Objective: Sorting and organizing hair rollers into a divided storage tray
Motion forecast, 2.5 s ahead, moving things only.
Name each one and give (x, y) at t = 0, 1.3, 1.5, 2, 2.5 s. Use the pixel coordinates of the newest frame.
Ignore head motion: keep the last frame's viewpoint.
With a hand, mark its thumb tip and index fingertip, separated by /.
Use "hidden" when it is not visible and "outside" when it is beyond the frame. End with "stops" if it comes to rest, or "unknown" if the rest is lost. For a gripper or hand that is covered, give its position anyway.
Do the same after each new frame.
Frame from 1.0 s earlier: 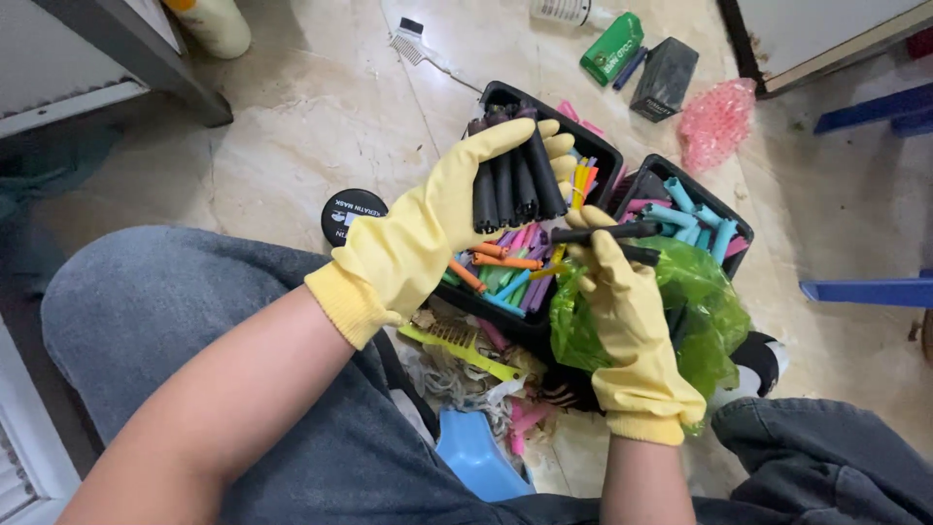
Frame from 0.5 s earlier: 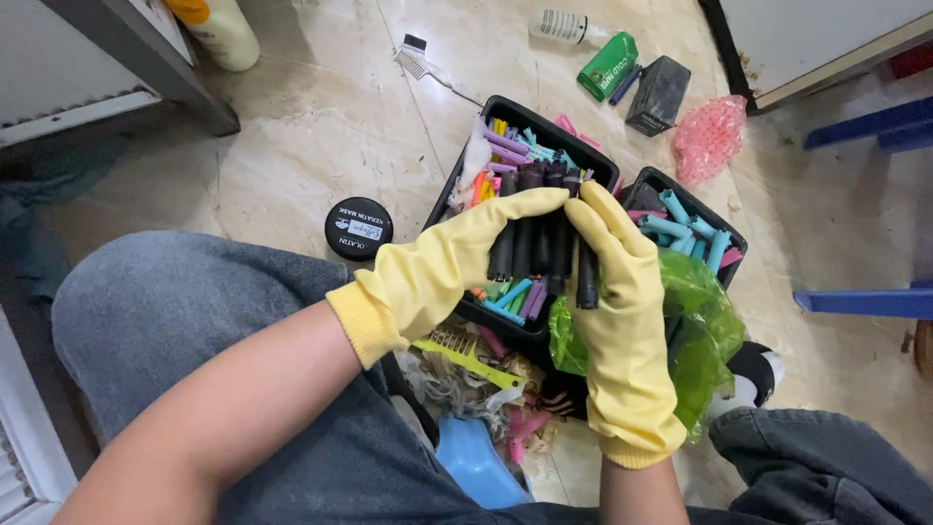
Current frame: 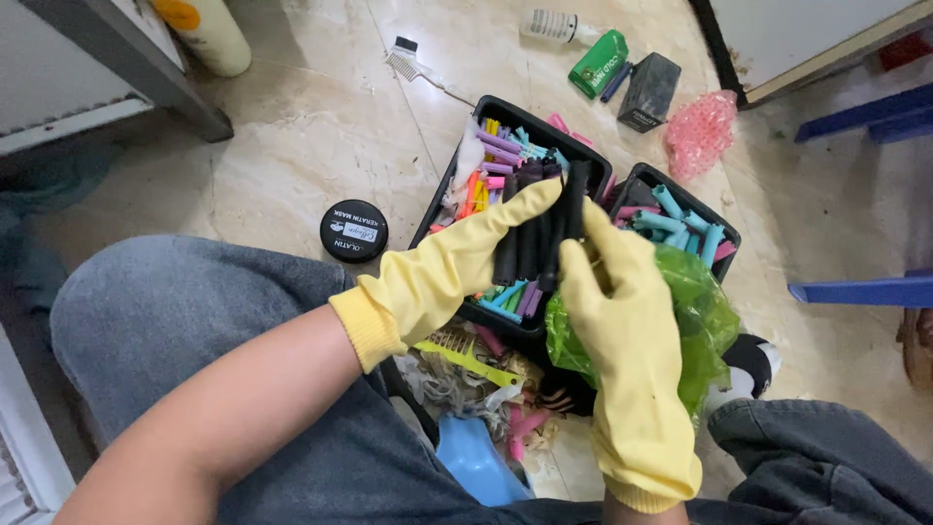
bunch of black hair rollers: (528, 230) (631, 288) (633, 292) (654, 309) (617, 331)
black hair roller: (571, 219) (710, 324) (784, 379) hidden hidden
left hand: (561, 193)/(582, 196) (677, 261)/(690, 269) (680, 269)/(688, 272) (682, 299)/(674, 288) (638, 297)/(620, 293)
right hand: (566, 248)/(584, 209) (730, 353)/(694, 316) (779, 369)/(756, 337) (706, 325)/(708, 292) (622, 343)/(610, 304)

